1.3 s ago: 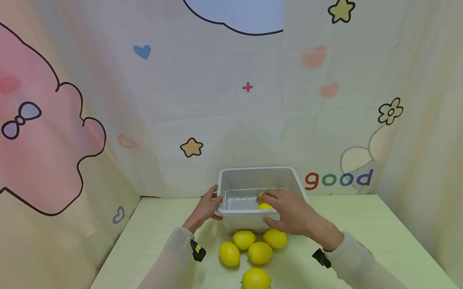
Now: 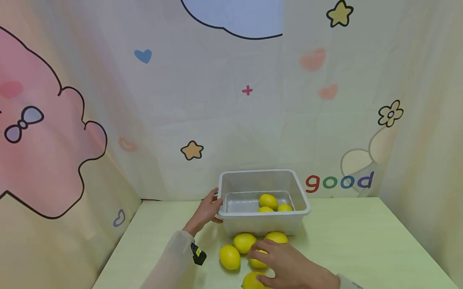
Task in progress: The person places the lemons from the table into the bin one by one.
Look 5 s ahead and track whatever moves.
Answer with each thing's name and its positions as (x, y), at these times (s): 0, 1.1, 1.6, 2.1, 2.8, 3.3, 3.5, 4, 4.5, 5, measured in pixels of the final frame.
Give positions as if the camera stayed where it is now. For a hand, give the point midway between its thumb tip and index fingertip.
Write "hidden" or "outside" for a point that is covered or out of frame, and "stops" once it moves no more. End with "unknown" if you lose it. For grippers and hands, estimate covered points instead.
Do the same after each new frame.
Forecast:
yellow lemon: (255, 282) (255, 282) (252, 282) (253, 282) (256, 281) (259, 272) (260, 266) (262, 245) (262, 225) (260, 207)
right hand: (252, 260) (245, 281) (244, 287) (244, 288) (247, 280) (250, 270) (252, 263) (255, 242) (254, 223) (253, 204)

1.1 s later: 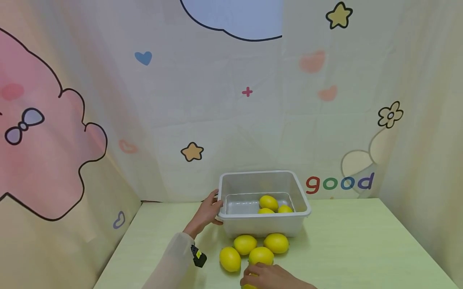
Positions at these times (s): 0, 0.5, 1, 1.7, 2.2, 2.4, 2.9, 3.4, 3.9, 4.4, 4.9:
yellow lemon: (252, 285) (253, 283) (253, 284) (256, 283) (259, 274) (260, 267) (263, 247) (262, 227) (260, 208) (260, 192) (256, 181)
right hand: (245, 283) (245, 288) outside (247, 282) (251, 272) (252, 264) (255, 244) (255, 224) (253, 205) (253, 191) (251, 181)

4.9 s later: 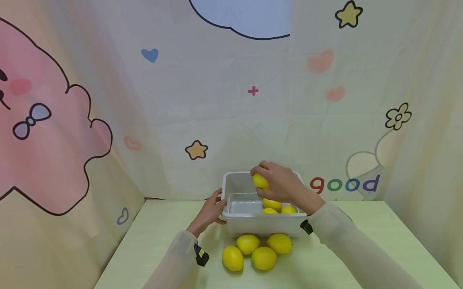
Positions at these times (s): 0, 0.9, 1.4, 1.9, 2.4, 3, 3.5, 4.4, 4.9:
yellow lemon: (261, 181) (255, 173) (253, 173) (253, 179) (260, 197) hidden hidden hidden hidden
right hand: (255, 180) (251, 174) (250, 175) (251, 182) (253, 186) (252, 183) (259, 179) (279, 181) (290, 183)

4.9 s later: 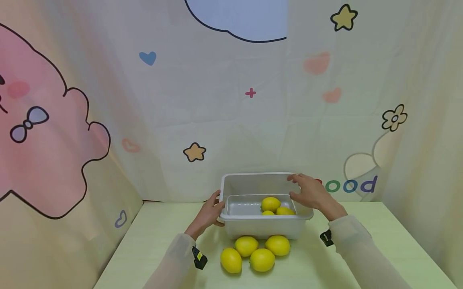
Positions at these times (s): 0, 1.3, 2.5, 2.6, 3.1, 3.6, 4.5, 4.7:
left hand: (227, 191) (227, 192) (227, 192) (227, 192) (227, 194) (228, 202) (233, 232) (237, 237)
right hand: (288, 184) (301, 188) stops

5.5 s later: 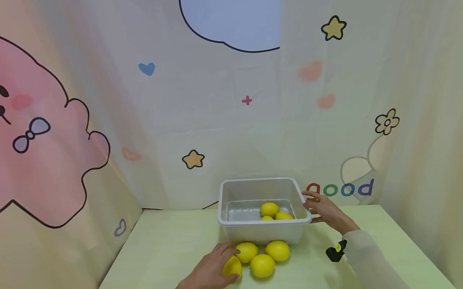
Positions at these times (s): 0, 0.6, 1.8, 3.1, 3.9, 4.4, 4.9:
yellow lemon: (231, 268) (232, 269) (232, 275) (232, 270) (230, 249) (230, 231) (232, 216)
left hand: (242, 256) (243, 259) (244, 271) (243, 266) (240, 247) (240, 230) (240, 215)

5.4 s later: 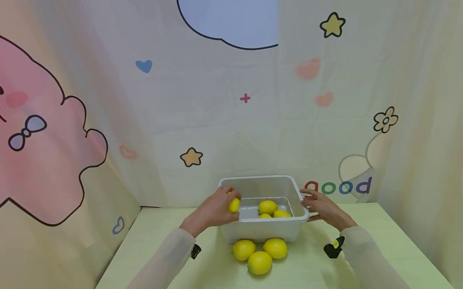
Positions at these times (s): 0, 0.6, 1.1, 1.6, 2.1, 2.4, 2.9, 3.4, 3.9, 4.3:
yellow lemon: (233, 203) (238, 195) (238, 191) (240, 190) (240, 190) (242, 191) (246, 212) stops
left hand: (241, 203) (245, 196) (246, 192) (247, 192) (248, 193) (250, 191) stops

